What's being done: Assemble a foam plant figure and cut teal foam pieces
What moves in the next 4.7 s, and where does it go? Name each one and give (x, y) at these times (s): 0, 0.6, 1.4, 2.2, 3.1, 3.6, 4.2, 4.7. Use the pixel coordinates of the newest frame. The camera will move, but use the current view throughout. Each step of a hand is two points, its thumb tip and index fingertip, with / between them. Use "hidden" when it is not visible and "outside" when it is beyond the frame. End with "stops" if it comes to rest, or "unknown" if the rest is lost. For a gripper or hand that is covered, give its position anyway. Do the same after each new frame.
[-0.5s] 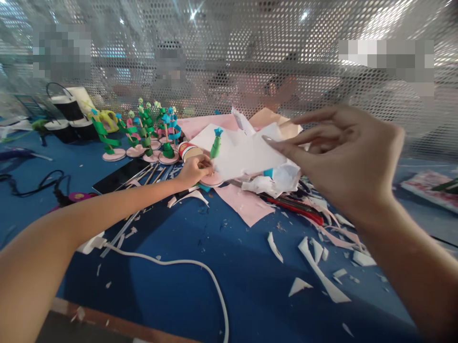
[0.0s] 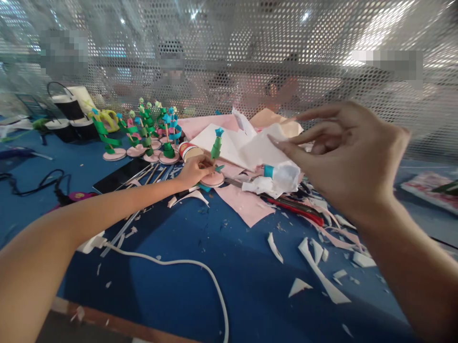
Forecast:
white foam sheet: (262, 151) (244, 174) (252, 156) (254, 173) (274, 163) (239, 190) (263, 169) (228, 214)
right hand: (271, 146)/(285, 125) (269, 148)/(284, 128) (276, 144)/(300, 117) (262, 161)/(266, 143) (265, 179)/(313, 193) (257, 194)/(311, 209) (260, 191)/(305, 213) (249, 205)/(302, 227)

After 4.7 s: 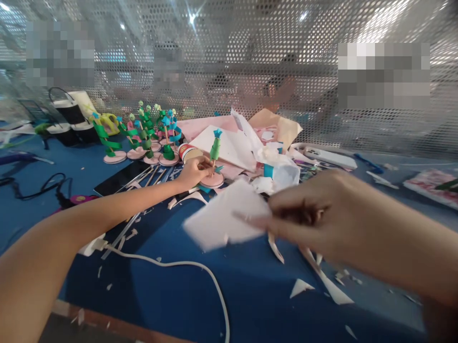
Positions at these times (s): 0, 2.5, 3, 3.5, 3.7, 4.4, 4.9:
white foam sheet: (228, 215) (276, 207) (276, 207) (276, 207) (289, 219) (297, 220) (303, 221)

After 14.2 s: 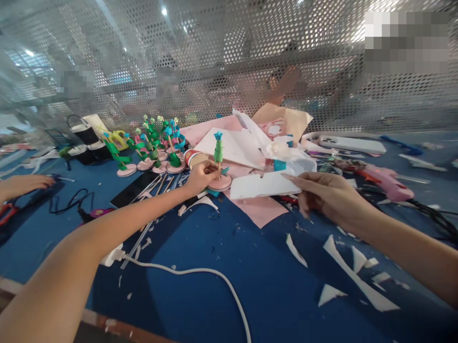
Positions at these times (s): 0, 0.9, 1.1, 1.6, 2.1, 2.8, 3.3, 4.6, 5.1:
white foam sheet: (265, 186) (271, 168) (279, 161) (273, 165) (271, 172) (272, 173) (272, 175) (272, 172) (273, 181)
right hand: (290, 178)/(296, 188) (296, 176)/(292, 161) (301, 173)/(292, 159) (296, 177)/(291, 160) (295, 179)/(290, 160) (297, 176)/(289, 164) (296, 176)/(290, 165) (298, 176)/(290, 164) (298, 175)/(293, 165)

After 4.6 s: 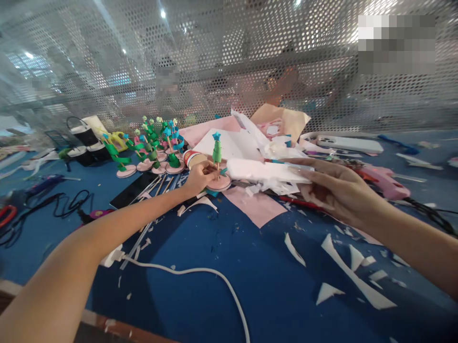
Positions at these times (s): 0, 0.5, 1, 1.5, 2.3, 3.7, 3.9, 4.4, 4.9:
white foam sheet: (268, 171) (270, 181) (269, 185) (274, 175) (271, 175) (271, 175) (271, 182) (260, 186) (260, 186)
right hand: (294, 175)/(286, 164) (294, 174)/(290, 165) (294, 173)/(291, 164) (291, 175)/(296, 162) (300, 169)/(297, 149) (296, 170)/(295, 160) (287, 175)/(296, 163) (274, 197)/(282, 176) (226, 205)/(219, 189)

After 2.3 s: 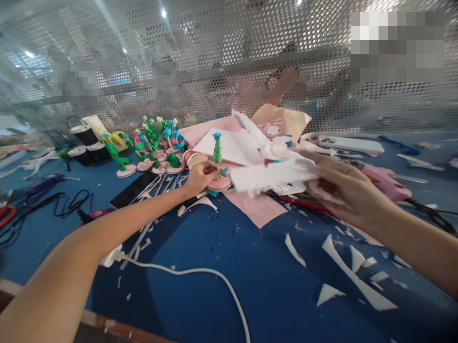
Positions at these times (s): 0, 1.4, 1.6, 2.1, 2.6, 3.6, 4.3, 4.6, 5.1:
white foam sheet: (273, 175) (272, 175) (272, 182) (262, 186) stops
right hand: (302, 169)/(299, 149) (298, 170)/(296, 160) (289, 175)/(297, 164) (275, 197)/(284, 176) (226, 205)/(219, 189) (229, 206)/(221, 187) (230, 205)/(222, 187) stops

